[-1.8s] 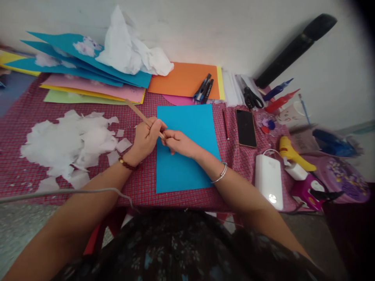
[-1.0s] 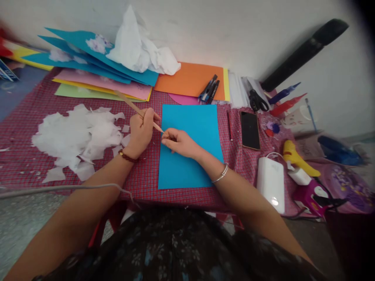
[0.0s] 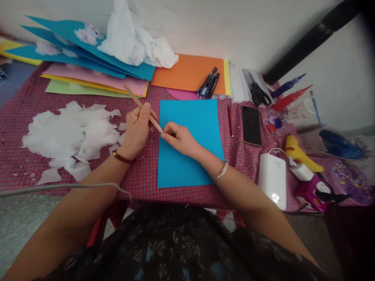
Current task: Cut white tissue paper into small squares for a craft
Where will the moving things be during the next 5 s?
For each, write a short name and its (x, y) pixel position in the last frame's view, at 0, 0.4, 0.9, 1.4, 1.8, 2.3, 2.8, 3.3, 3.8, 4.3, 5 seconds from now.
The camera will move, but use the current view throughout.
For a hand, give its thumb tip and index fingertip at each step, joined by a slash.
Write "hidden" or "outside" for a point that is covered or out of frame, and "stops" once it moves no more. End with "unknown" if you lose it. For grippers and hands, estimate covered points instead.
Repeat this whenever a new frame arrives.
thin brown strip with pointed tip: (144, 109) (143, 111) (145, 112) (148, 112) (151, 109) (153, 108) (156, 111) (156, 110) stops
left hand: (148, 102)/(157, 121) (147, 101)/(155, 119) (149, 102)/(148, 122) (158, 109)/(160, 118) (161, 108)/(159, 119) (165, 109)/(161, 122) (166, 112)/(163, 124) (169, 117)/(164, 125) (167, 115)/(161, 124) (170, 118)/(164, 128) (168, 113)/(164, 120)
right hand: (160, 135)/(167, 136) (161, 132)/(167, 136) (169, 119)/(170, 133) (167, 132)/(169, 135) (168, 133)/(167, 139) (166, 133)/(168, 141) (166, 134)/(167, 144) (167, 136)/(169, 139) (167, 130)/(167, 138) (164, 133)/(174, 141) (166, 127)/(175, 136)

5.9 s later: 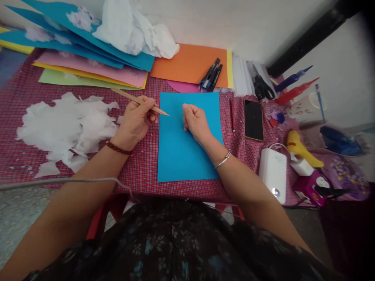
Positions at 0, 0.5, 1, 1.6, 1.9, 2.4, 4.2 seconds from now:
thin brown strip with pointed tip: (141, 102) (145, 104) (215, 96) (210, 104) (205, 102) (205, 107) (186, 117)
left hand: (155, 96)/(150, 109) (166, 108)/(161, 113) (193, 152)/(198, 134) (150, 102)/(138, 79) (103, 124)/(105, 122) (102, 146)/(102, 148) (189, 102)/(180, 111)
right hand: (181, 103)/(185, 116) (170, 113)/(172, 116) (202, 91)/(196, 99) (193, 96)/(191, 100) (189, 96)/(186, 102) (191, 98)/(185, 109) (241, 100)/(237, 90)

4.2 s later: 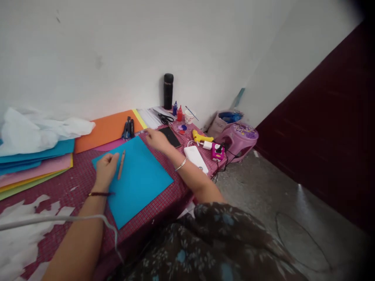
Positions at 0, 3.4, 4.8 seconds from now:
thin brown strip with pointed tip: (121, 165) (76, 166) (85, 166)
yellow hot glue gun: (200, 137) (125, 138) (128, 156)
left hand: (117, 155)/(114, 163) (85, 168)/(93, 177) (89, 168)/(99, 173)
right hand: (149, 136)/(144, 131) (120, 147)/(121, 148) (125, 163)/(125, 161)

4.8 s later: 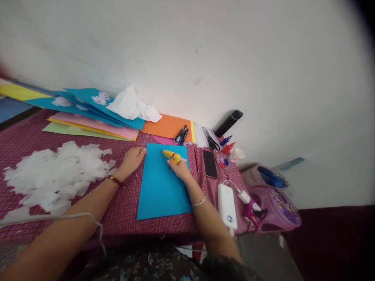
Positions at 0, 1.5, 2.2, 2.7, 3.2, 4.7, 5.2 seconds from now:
yellow hot glue gun: (172, 156) (170, 160) (181, 158) (180, 159) (181, 158) hidden (170, 158)
right hand: (167, 161)/(167, 158) (168, 167)/(167, 160) (176, 164)/(176, 159) stops

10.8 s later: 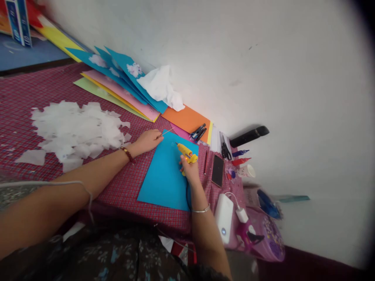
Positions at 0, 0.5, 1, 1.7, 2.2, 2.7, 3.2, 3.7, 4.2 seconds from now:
thin brown strip with pointed tip: (164, 133) (164, 133) (164, 133) (165, 134) (164, 133) (165, 134) (165, 133) (165, 134) (172, 140)
yellow hot glue gun: (187, 153) (188, 152) (187, 152) (187, 153) (186, 153) (186, 152) (186, 152) (187, 154) (197, 151)
left hand: (163, 138)/(157, 142) (163, 137)/(157, 141) (163, 137)/(156, 141) (163, 138)/(157, 141) (163, 137)/(157, 141) (163, 138)/(157, 141) (163, 138)/(157, 142) (163, 138)/(156, 141) (176, 149)/(173, 150)
right hand: (180, 155)/(180, 157) (181, 155)/(182, 158) (181, 155)/(182, 158) (181, 156)/(181, 157) (180, 156)/(179, 158) (180, 155)/(180, 158) (179, 155)/(180, 157) (180, 157)/(181, 159) (199, 151)/(188, 153)

